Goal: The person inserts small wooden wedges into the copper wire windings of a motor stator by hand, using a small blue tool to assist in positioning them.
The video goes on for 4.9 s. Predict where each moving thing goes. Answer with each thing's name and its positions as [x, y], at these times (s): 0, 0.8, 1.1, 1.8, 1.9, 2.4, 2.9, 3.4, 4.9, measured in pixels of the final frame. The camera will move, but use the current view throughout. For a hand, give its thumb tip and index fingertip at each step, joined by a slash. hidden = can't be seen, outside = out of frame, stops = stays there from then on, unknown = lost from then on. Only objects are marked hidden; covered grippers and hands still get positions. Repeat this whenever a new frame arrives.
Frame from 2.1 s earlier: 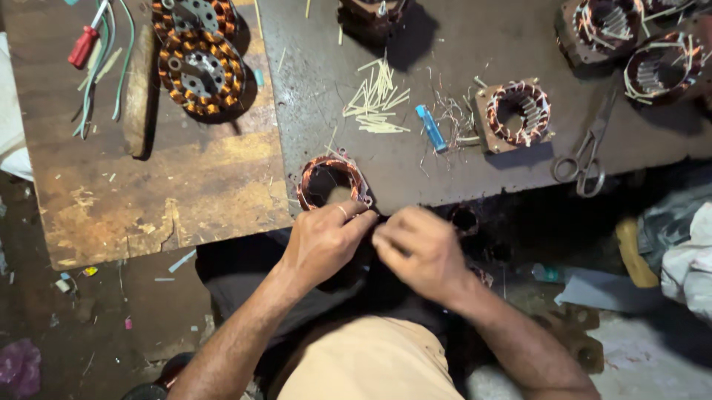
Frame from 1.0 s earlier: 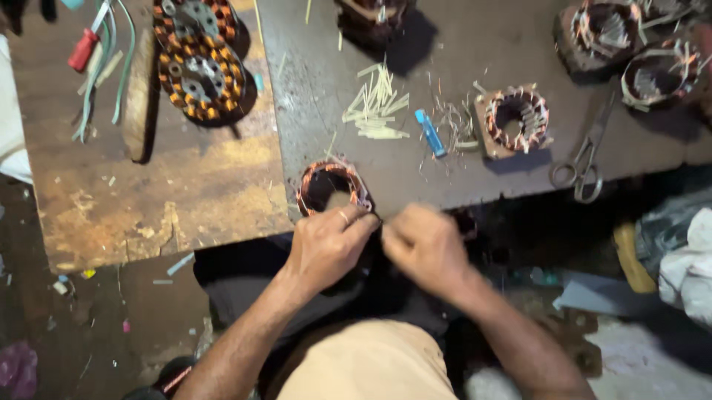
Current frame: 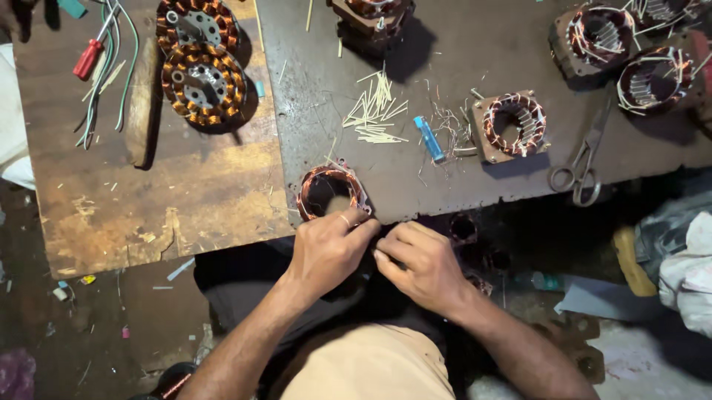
round motor stator with copper windings: [333, 196] [331, 196] [331, 196] [330, 199] [331, 199] [331, 196] [327, 197] [319, 203] [319, 203]
thin cream stick: hidden hidden hidden hidden hidden hidden [383, 153] [406, 219] [382, 227]
left hand: [367, 228]/[376, 217] [369, 233]/[374, 219] [367, 235]/[373, 223] [368, 238]/[373, 223] [367, 235]/[371, 222] [397, 267]/[403, 259] [359, 229]/[357, 216] [360, 241]/[353, 221] [373, 242]/[373, 223]
right hand: [383, 240]/[390, 236] [391, 238]/[393, 228] [389, 241]/[396, 239] [386, 236]/[393, 232] [386, 242]/[393, 237] [375, 139]/[375, 131] [388, 162]/[390, 141] [407, 225]/[416, 200] [374, 233]/[398, 188]

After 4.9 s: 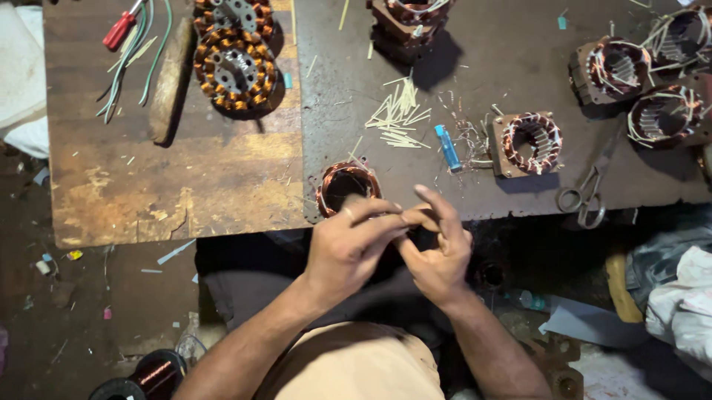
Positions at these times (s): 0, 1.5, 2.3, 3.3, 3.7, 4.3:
left hand: [396, 235]/[400, 216] [376, 214]/[381, 190] [378, 219]/[384, 205] [374, 227]/[387, 210] [373, 225]/[385, 206] [378, 223]/[384, 209]
right hand: [393, 229]/[423, 186] [437, 231]/[434, 226] [397, 227]/[402, 215] [403, 220]/[409, 216] [436, 217]/[440, 210] [398, 224]/[401, 219]

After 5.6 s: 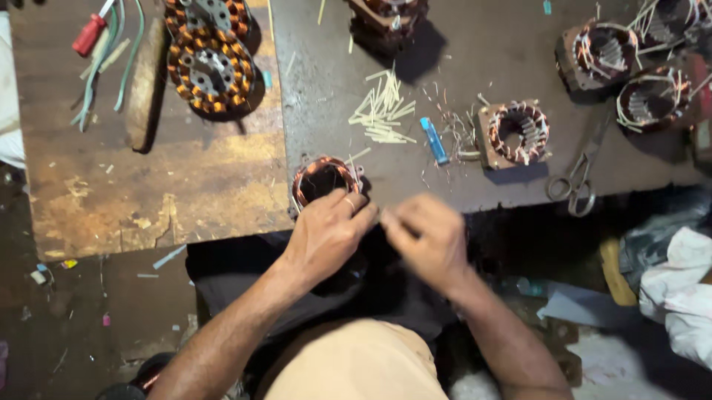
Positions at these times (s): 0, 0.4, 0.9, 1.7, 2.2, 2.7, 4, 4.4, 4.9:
left hand: [364, 228]/[372, 211] [362, 226]/[371, 212] [366, 226]/[374, 212] [367, 227]/[376, 216] [367, 226]/[374, 214] [374, 222]/[377, 208] [370, 225]/[375, 214] [375, 228]/[380, 219] [352, 294]/[338, 264]
right hand: [386, 228]/[391, 221] [384, 228]/[388, 224] [384, 232]/[391, 227] [391, 227]/[400, 226] [392, 220]/[397, 217] [420, 221]/[424, 206] [389, 228]/[393, 223] [454, 124]/[466, 106] [369, 190]/[363, 168]

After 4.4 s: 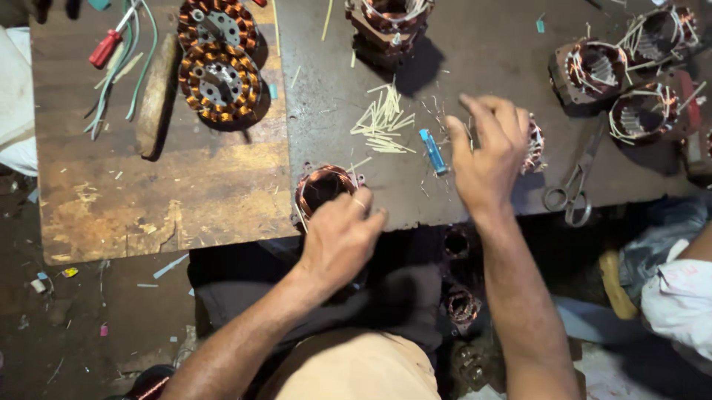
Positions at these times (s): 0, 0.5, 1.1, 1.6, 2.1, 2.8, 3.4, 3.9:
thin cream stick: hidden hidden hidden hidden hidden [434, 169] [437, 244] [433, 241]
left hand: [378, 227]/[382, 218] [354, 293]/[340, 264] [311, 239]/[299, 216] [339, 223]/[334, 209] [331, 282]/[331, 269] [372, 239]/[372, 227] [394, 247]/[395, 227] [392, 244]/[394, 226]
right hand: [455, 127]/[466, 110] [372, 191]/[366, 170] [410, 168]/[414, 160] [389, 131]/[394, 126] [392, 128]/[402, 119] [428, 180]/[438, 156] [433, 244]/[474, 236] [431, 245]/[468, 231]

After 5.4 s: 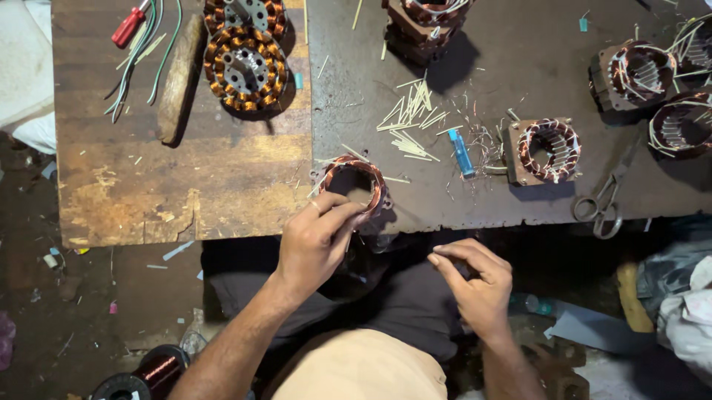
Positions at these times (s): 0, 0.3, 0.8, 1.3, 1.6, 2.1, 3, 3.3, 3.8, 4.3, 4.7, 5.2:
left hand: [360, 218]/[359, 205] [357, 212]/[357, 202] [355, 209]/[354, 205] [356, 213]/[357, 201] [379, 214]/[390, 192] [384, 218]/[391, 210] stops
right hand: [429, 257]/[435, 244] [373, 255]/[378, 236] [412, 295]/[414, 289] [376, 191]/[379, 180] [430, 237]/[432, 230] [495, 229]/[496, 232] [447, 223]/[454, 217] [441, 227]/[445, 224] [410, 220]/[417, 215] [404, 223]/[415, 222] [398, 232]/[407, 225] [398, 234]/[405, 229]

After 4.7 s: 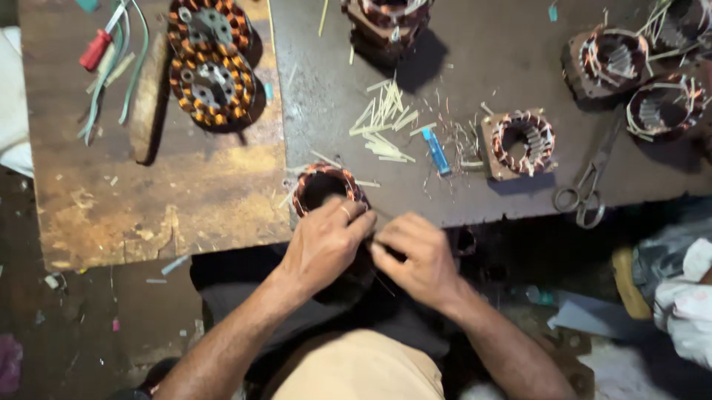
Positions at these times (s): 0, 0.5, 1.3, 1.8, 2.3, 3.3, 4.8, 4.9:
left hand: [357, 230]/[370, 211] [362, 230]/[371, 214] [359, 233]/[371, 220] [359, 231]/[370, 217] [362, 229]/[371, 219] [365, 231]/[373, 219] [372, 231]/[380, 218] [371, 230]/[379, 218]
right hand: [379, 239]/[387, 232] [379, 241]/[386, 236] [382, 239]/[387, 233] [383, 239]/[388, 233] [384, 239]/[391, 232] [387, 241]/[392, 236] [395, 234]/[399, 226] [391, 238]/[395, 231]

